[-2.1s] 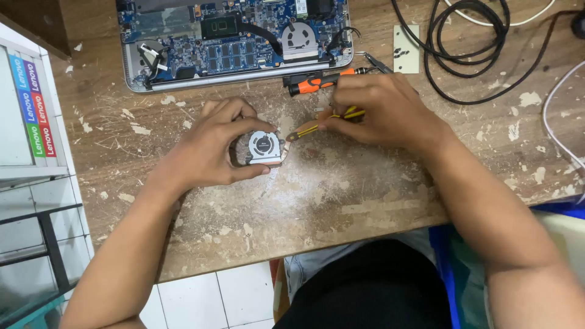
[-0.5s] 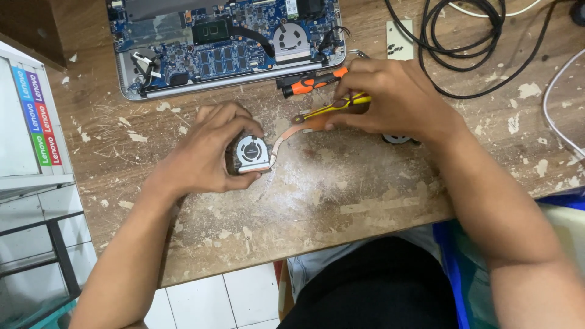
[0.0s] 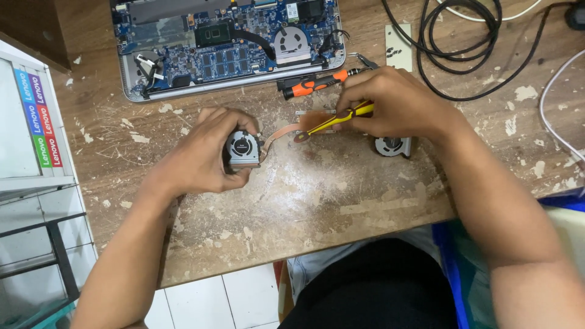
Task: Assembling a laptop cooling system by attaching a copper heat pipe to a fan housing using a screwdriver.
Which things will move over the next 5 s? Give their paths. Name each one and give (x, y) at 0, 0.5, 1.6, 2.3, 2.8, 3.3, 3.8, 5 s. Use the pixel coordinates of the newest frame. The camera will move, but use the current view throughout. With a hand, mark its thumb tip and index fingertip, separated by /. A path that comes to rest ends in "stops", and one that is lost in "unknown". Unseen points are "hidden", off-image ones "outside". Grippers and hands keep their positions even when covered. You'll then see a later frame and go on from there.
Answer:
yellow-handled screwdriver: (336, 120) (336, 118) (355, 111) (331, 114) (322, 127) (318, 133) (317, 133) (316, 125)
copper heat pipe assembly with two fans: (314, 121) (314, 119) (334, 127) (321, 128) (310, 134) stops
left hand: (250, 180)/(255, 135) (246, 174)/(255, 129) (276, 178)/(279, 140) (280, 173)/(280, 134) (280, 173)/(279, 134) (281, 176)/(281, 136) stops
right hand: (347, 124)/(339, 118) (349, 122)/(339, 118) (356, 126)/(359, 113) (334, 120)/(344, 118) (324, 132)/(331, 133) (323, 138)/(333, 141) (321, 138)/(334, 142) (319, 131)/(328, 132)

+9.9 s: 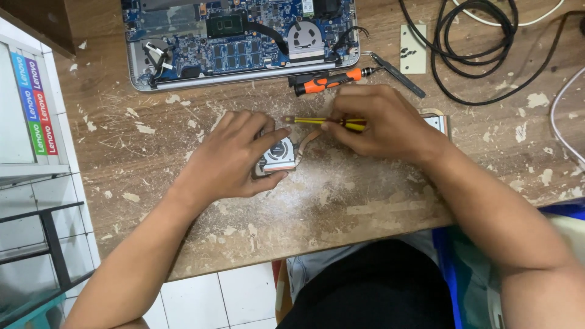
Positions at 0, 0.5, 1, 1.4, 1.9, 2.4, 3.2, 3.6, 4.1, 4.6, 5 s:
yellow-handled screwdriver: (324, 121) (323, 124) (323, 121) (323, 122) (321, 121) (321, 125) (322, 120) (325, 115) (322, 114) (325, 107) (324, 118)
right hand: (326, 126)/(333, 128) (324, 129)/(327, 130) (326, 128)/(333, 129) (324, 128)/(328, 129) (322, 125)/(329, 127) (322, 131)/(331, 131) (325, 124)/(334, 124) (326, 120)/(334, 117) (323, 119)/(330, 115) (326, 113)/(332, 109) (323, 124)/(328, 123)

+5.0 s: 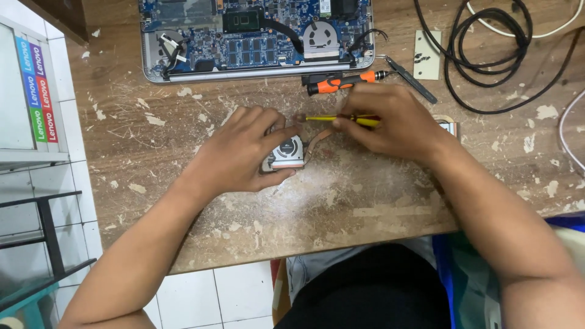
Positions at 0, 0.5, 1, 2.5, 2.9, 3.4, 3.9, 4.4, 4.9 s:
yellow-handled screwdriver: (336, 119) (339, 107) (349, 104) (339, 121) (338, 123) (334, 121) stops
left hand: (293, 173)/(297, 131) (292, 172)/(295, 132) (296, 136)/(295, 116) (299, 129)/(294, 121) (299, 132)/(295, 121) (297, 132)/(294, 129) (299, 147)/(291, 144) (300, 143)/(289, 139) (300, 143)/(290, 134)
right hand: (335, 125)/(341, 124) (342, 112)/(349, 111) (349, 110)/(356, 105) (341, 125)/(351, 121) (340, 126)/(350, 122) (332, 125)/(344, 122) stops

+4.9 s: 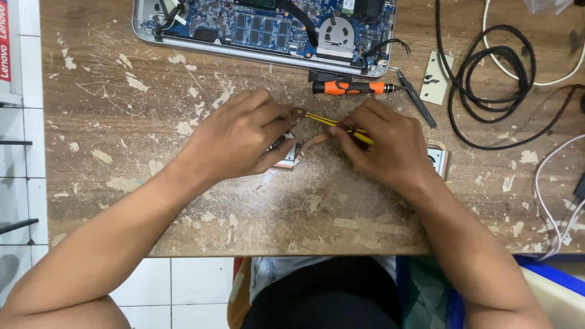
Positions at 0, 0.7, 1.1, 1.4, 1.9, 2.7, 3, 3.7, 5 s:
left hand: (294, 140)/(285, 129) (297, 146)/(291, 131) (294, 140)/(289, 125) (291, 139)/(283, 128) (292, 137)/(283, 127) (293, 135)/(285, 124) (291, 135)/(282, 124) (292, 135)/(283, 124) (275, 127)/(276, 126)

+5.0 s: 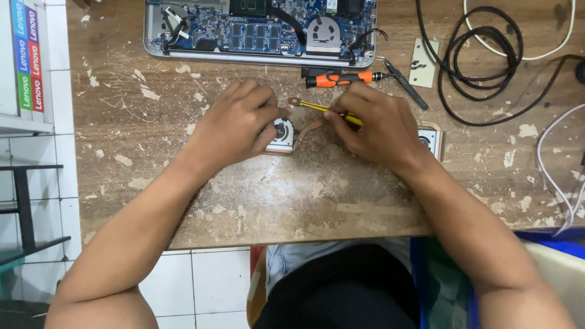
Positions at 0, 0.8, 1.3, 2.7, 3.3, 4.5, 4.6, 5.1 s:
yellow-handled screwdriver: (325, 111) (324, 110) (324, 110) (378, 92) (376, 100) (373, 116) (373, 117) (360, 118)
copper heat pipe assembly with two fans: (317, 123) (317, 123) (317, 123) (293, 124) (316, 122) (308, 109) (308, 109) (303, 108)
left hand: (274, 120)/(275, 120) (267, 113)/(279, 115) (267, 114)/(279, 113) (267, 137)/(237, 131) (316, 136)/(318, 114) (313, 149)/(322, 133) (314, 152)/(323, 136) (301, 122)/(292, 116)
right hand: (330, 116)/(339, 119) (326, 116)/(337, 115) (328, 113)/(337, 115) (374, 97)/(390, 95) (376, 104)/(386, 103) (373, 120)/(379, 118) (373, 120)/(380, 118) (351, 155)/(354, 122)

